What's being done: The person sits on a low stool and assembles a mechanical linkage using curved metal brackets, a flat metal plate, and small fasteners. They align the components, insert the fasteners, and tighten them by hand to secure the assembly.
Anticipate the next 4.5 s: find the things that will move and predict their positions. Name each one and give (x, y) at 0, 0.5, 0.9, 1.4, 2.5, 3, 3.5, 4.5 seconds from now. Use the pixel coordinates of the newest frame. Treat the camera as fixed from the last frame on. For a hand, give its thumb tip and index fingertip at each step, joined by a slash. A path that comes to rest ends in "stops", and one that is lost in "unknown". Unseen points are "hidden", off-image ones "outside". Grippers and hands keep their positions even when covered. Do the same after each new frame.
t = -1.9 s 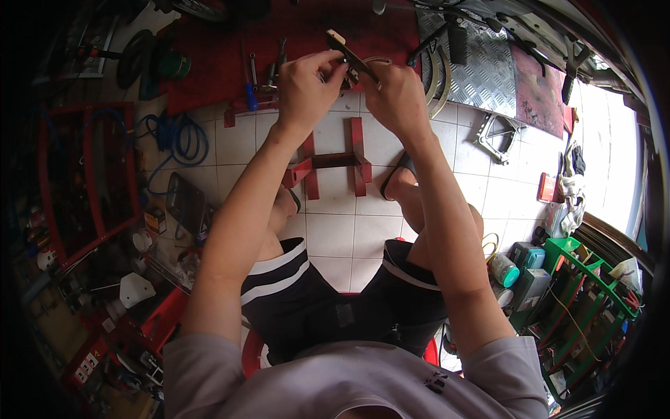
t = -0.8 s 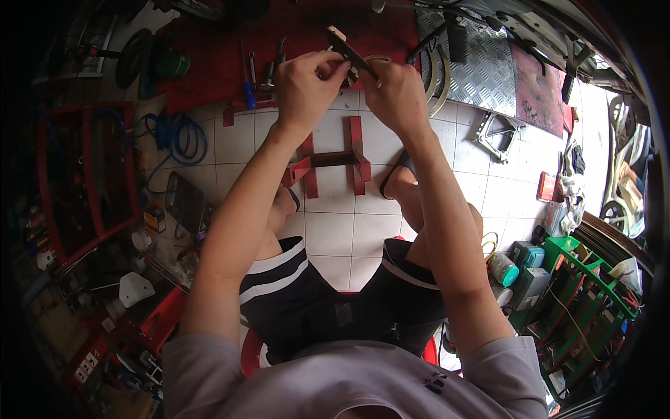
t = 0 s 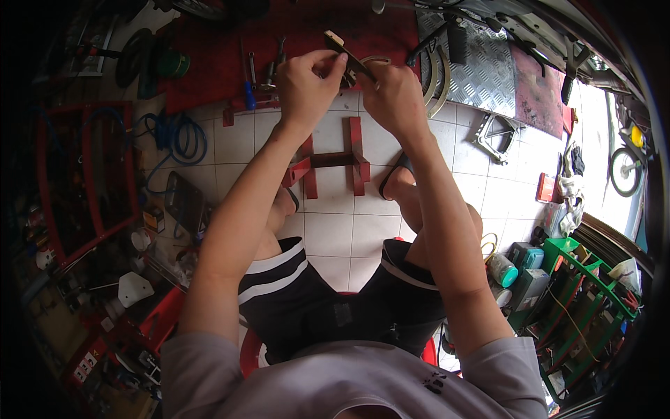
flat metal mounting plate with bent tabs: (355, 61) (353, 58) (354, 59) (354, 61) (353, 59) (350, 58) (347, 61) (349, 44)
left hand: (344, 60)/(339, 58) (345, 61)/(339, 59) (343, 56)/(338, 56) (344, 60)/(341, 59) (342, 61)/(339, 59) (341, 60)/(338, 55) (338, 68)/(336, 58) (329, 51)/(303, 35)
right hand: (361, 74)/(367, 80) (361, 73)/(368, 80) (361, 73)/(368, 80) (360, 74)/(366, 81) (363, 73)/(367, 78) (359, 72)/(366, 78) (362, 79)/(365, 80) (363, 62)/(352, 74)

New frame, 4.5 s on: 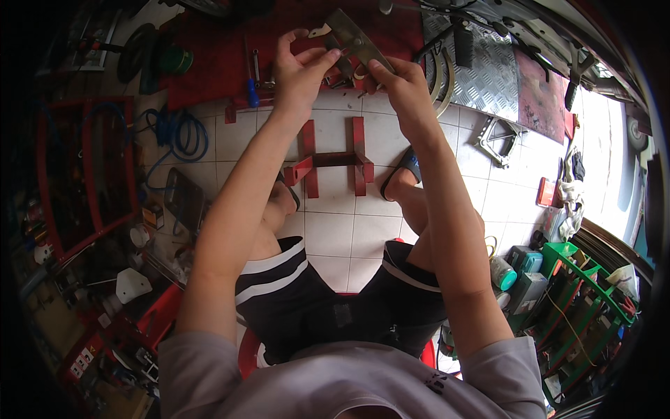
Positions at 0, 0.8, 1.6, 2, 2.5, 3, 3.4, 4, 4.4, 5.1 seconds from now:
flat metal mounting plate with bent tabs: (357, 44) (347, 47) (348, 49) (350, 51) (351, 53) (358, 75) (375, 70) (365, 59) (380, 67) (473, 84)
left hand: (336, 51)/(311, 33) (337, 51)/(342, 63) (339, 55)/(344, 54) (342, 56)/(346, 57) (346, 60)/(345, 59) (353, 79)/(350, 79) (357, 98)/(357, 92) (354, 62)/(362, 55) (368, 78)/(373, 68) (355, 74)/(361, 76)
right hand: (370, 63)/(359, 74) (367, 69)/(366, 65) (374, 66)/(368, 55) (372, 68)/(370, 66) (372, 69)/(371, 68) (369, 91)/(371, 85) (384, 70)/(391, 75) (372, 57)/(371, 76) (379, 54)/(371, 57) (487, 50)/(476, 55)

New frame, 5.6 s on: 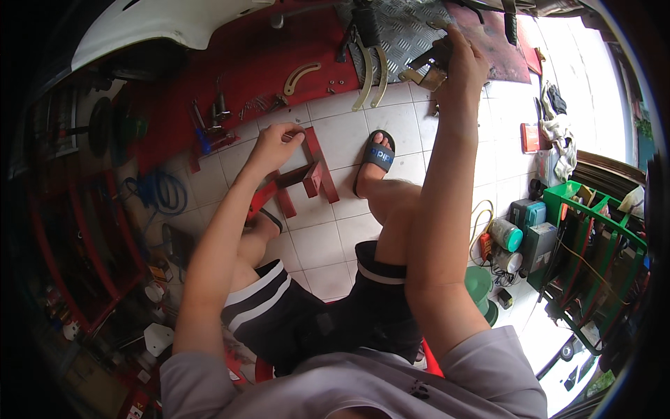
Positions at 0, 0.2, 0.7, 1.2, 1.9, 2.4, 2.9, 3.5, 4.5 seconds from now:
flat metal mounting plate with bent tabs: (431, 63) (429, 60) (427, 69) (400, 91) (301, 113) (326, 80) (316, 81) stops
long curved brass-colored metal strip: (368, 73) (368, 73) (374, 74) (354, 133) (250, 129) (221, 134) (224, 142) (226, 141) (229, 140)
left hand: (305, 135)/(305, 131) (337, 123)/(331, 118) (353, 103)/(357, 107) (295, 169)/(304, 170) (281, 117)/(297, 126) (245, 96)/(269, 111) (255, 100)/(270, 113) (255, 104)/(263, 108) (258, 105)/(266, 110)
right hand: (454, 27)/(443, 33) (443, 24)/(435, 31) (430, 23)/(422, 40) (379, 72)/(396, 91) (262, 83)/(266, 100) (313, 37)/(300, 50) (299, 59)/(294, 61) (297, 67)/(297, 67) (300, 66)/(302, 66)

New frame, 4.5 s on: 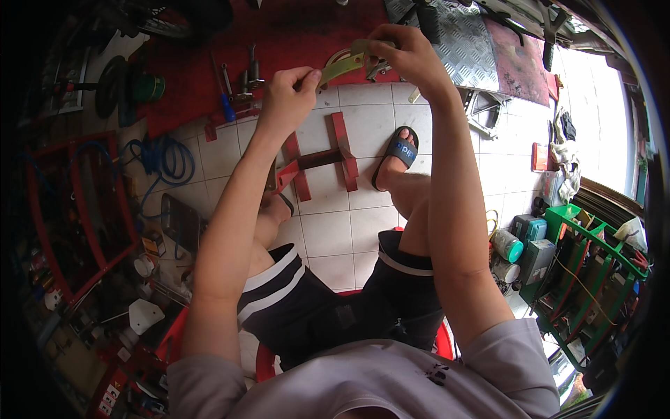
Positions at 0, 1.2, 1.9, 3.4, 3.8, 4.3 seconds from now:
flat metal mounting plate with bent tabs: (378, 60) (375, 56) (373, 54) (407, 50) (398, 48) (392, 57)
long curved brass-colored metal strip: (300, 95) (302, 95) (304, 90) (256, 83) stops
left hand: (316, 73)/(319, 81) (318, 68)/(322, 83) (317, 65)/(325, 81) (206, 81)/(216, 72) stops
right hand: (370, 45)/(368, 46) (359, 34)/(364, 45) (371, 41)/(369, 39) (414, 33)/(406, 36) (403, 35)/(398, 40) (396, 37)/(390, 42)

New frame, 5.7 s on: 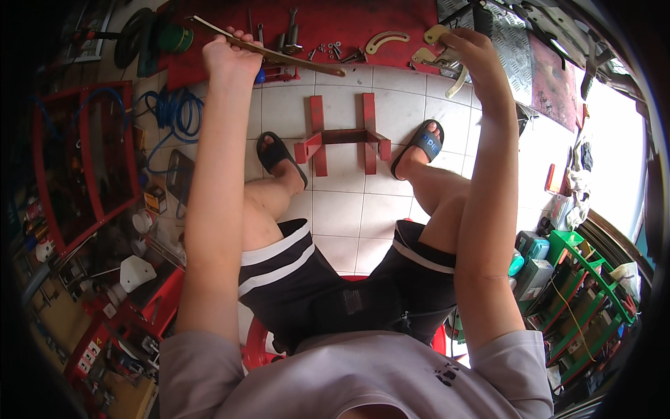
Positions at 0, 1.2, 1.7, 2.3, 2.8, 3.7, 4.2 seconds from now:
flat metal mounting plate with bent tabs: (439, 51) (365, 84) (385, 77) (405, 45) (411, 51) (395, 103) (397, 100)
long curved brass-colored metal strip: (266, 53) (302, 4) (322, 9) (310, 16) (315, 27) (338, 59) (349, 56)
left hand: (223, 37)/(232, 31) outside outside (301, 6)/(293, 6) (317, 16)/(307, 15) (349, 50)/(338, 46) (357, 46)/(358, 49)
right hand: (443, 35)/(437, 37) (367, 60)/(364, 69) (396, 30)/(387, 47) (421, 21)/(401, 25) (409, 35)/(396, 45) (383, 107)/(392, 111) (378, 92)/(389, 101)

